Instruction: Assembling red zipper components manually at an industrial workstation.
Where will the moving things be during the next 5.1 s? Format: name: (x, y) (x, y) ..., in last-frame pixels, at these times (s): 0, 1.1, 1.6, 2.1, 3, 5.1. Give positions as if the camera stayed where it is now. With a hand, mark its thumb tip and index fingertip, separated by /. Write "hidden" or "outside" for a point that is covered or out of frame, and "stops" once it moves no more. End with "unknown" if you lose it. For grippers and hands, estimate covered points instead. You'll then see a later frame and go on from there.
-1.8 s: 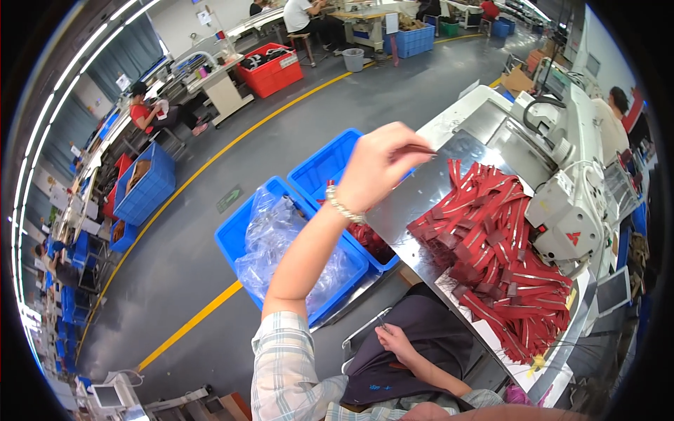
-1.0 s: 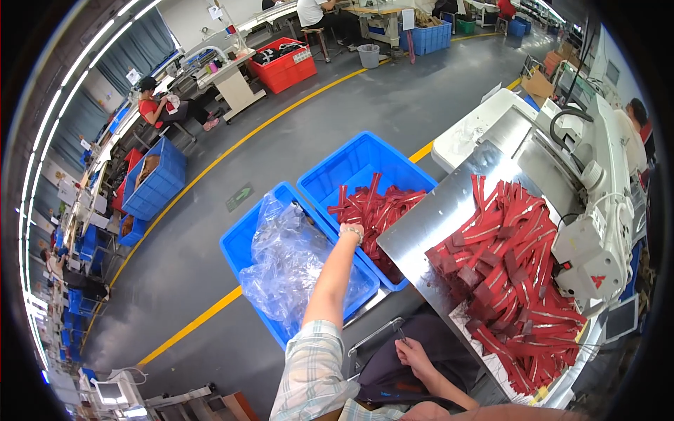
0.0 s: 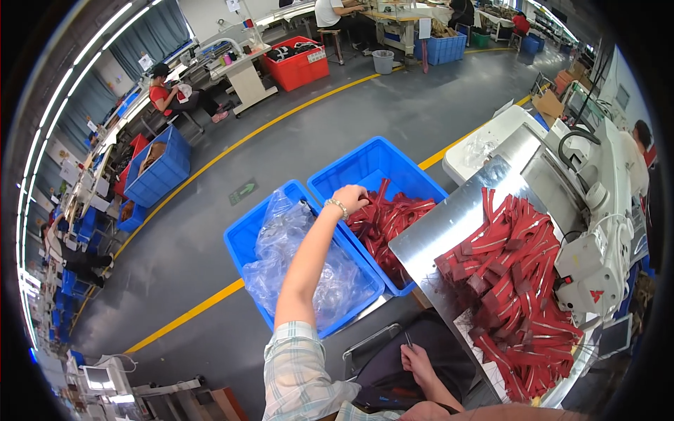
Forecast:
metal thread snips: (409, 341) (407, 353) (391, 365) (384, 369) (373, 363) (384, 318)
red zipper: (369, 202) (352, 379) (362, 366) (356, 370) (354, 373) hidden
red zipper: hidden (362, 322) (363, 318) (363, 318) (363, 318) (336, 312)
left hand: (367, 202)/(364, 198) (355, 365)/(348, 365) (372, 360)/(370, 355) (362, 368)/(372, 353) (349, 357)/(355, 364) (367, 333)/(353, 331)
right hand: (403, 346)/(406, 355) (399, 350)/(388, 349) (371, 372)/(373, 363) (373, 370)/(371, 371) (372, 356)/(365, 362) (385, 314)/(382, 321)

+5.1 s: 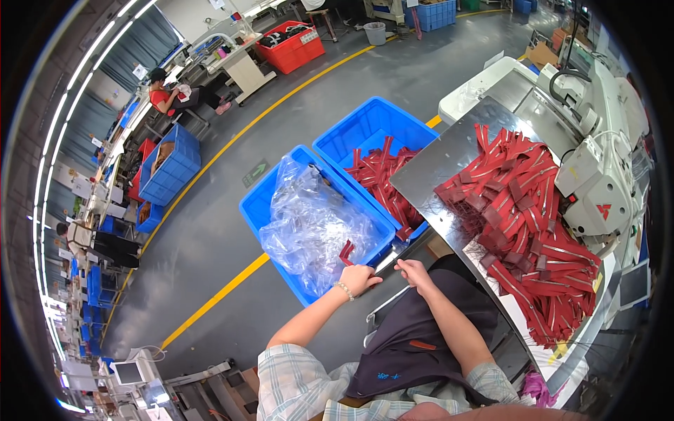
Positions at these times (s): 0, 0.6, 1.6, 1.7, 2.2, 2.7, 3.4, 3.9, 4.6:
metal thread snips: (399, 265) (394, 267) (396, 267) (401, 268) (432, 282) (444, 291) (447, 289) (436, 288) (427, 173)
red zipper: (349, 256) (349, 256) (348, 255) (348, 257) (449, 104) hidden hidden hidden hidden
red zipper strips: hidden hidden hidden hidden hidden hidden hidden (424, 88) (414, 123)
left hand: (383, 280)/(369, 280) (372, 284)/(365, 281) (367, 281)/(360, 280) (355, 263)/(348, 271) (493, 95)/(481, 118) (399, 116)/(405, 116) (406, 183)/(407, 178) (410, 77)/(413, 71) (426, 100)/(418, 85)
right hand: (400, 261)/(397, 269) (390, 263)/(391, 270) (394, 262)/(394, 270) (400, 263)/(398, 272) (435, 277)/(429, 285) (445, 279)/(438, 286) (449, 282)/(442, 288) (438, 283)/(431, 288) (407, 176)/(419, 154)

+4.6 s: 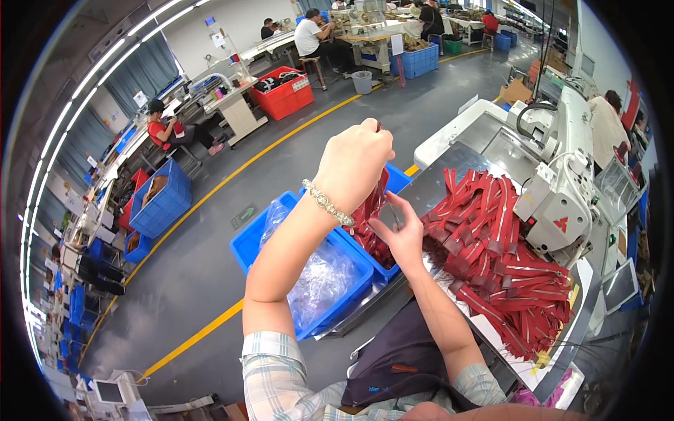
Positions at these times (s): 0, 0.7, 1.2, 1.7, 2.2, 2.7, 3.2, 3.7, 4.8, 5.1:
metal thread snips: (396, 214) (365, 296) (340, 318) (389, 309) (413, 306) (382, 348) (367, 338) hidden (370, 343) (386, 320)
red zipper strips: (380, 174) (305, 293) (322, 324) (336, 319) (361, 354) (361, 339) (375, 321) (364, 325) (356, 346) (363, 346)
left hand: (389, 156)/(384, 144) (271, 286)/(270, 280) (300, 333)/(310, 310) (316, 322)/(311, 317) (364, 325)/(363, 340) (357, 324)/(359, 337) (351, 331)/(352, 340) (356, 336)/(361, 329) (357, 328)/(361, 332) (361, 336)/(363, 338)
right hand: (379, 217)/(389, 199) (353, 301)/(347, 290) (331, 320)/(327, 300) (381, 309)/(373, 304) (406, 308)/(400, 305) (384, 339)/(370, 346) (369, 330)/(364, 339) (367, 340)/(360, 342) (360, 345)/(365, 342) (390, 312)/(376, 318)

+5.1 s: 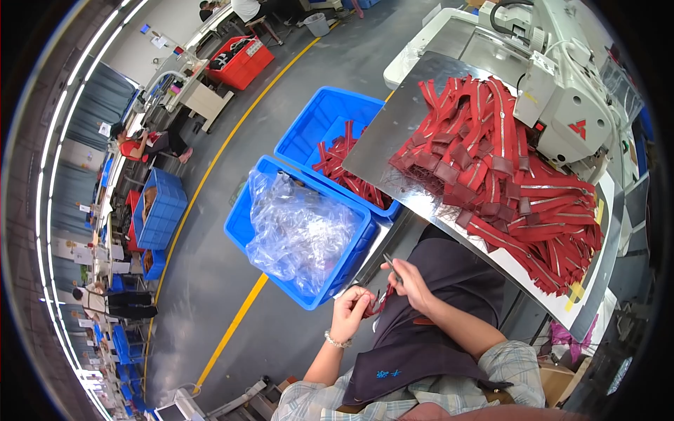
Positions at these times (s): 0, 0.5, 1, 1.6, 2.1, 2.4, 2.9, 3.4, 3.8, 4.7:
metal thread snips: (394, 269) (390, 256) (395, 259) (383, 223) (398, 239) (396, 268) (380, 283) (382, 287) (382, 276) (404, 287)
red zipper strips: (375, 306) (373, 315) (375, 311) (360, 349) (363, 328) (364, 328) (364, 329) (364, 329) (363, 323) (377, 282)
red zipper: hidden hidden (374, 199) (372, 217) (374, 223) stops
left hand: (368, 296)/(372, 299) (383, 307)/(386, 307) (364, 311)/(367, 312) (339, 354)/(339, 352) (352, 345)/(349, 343) (352, 349)/(350, 345) (354, 347)/(354, 347) (353, 349)/(351, 346) (361, 335)/(361, 335) (374, 264)/(377, 275)
right hand: (396, 260)/(383, 269) (388, 246)/(379, 255) (386, 262)/(396, 268) (381, 224)/(381, 220) (392, 246)/(396, 236) (395, 259)/(391, 271) (381, 271)/(374, 288) (381, 277)/(375, 293) (378, 268)/(372, 280) (402, 282)/(398, 292)

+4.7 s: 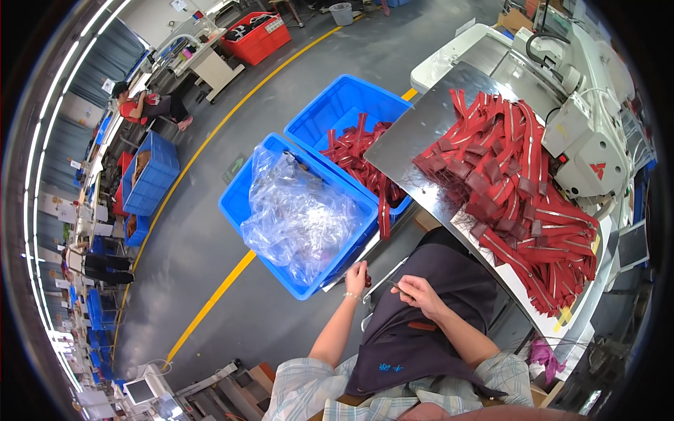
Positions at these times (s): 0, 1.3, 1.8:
metal thread snips: (402, 289) (395, 228) (379, 216)
red zipper: (384, 214) (376, 229) (380, 236)
left hand: (366, 262)/(368, 273) (367, 256)/(367, 258) (369, 256)/(368, 260)
right hand: (401, 284)/(395, 293) (385, 227)/(386, 225) (378, 217)/(379, 211)

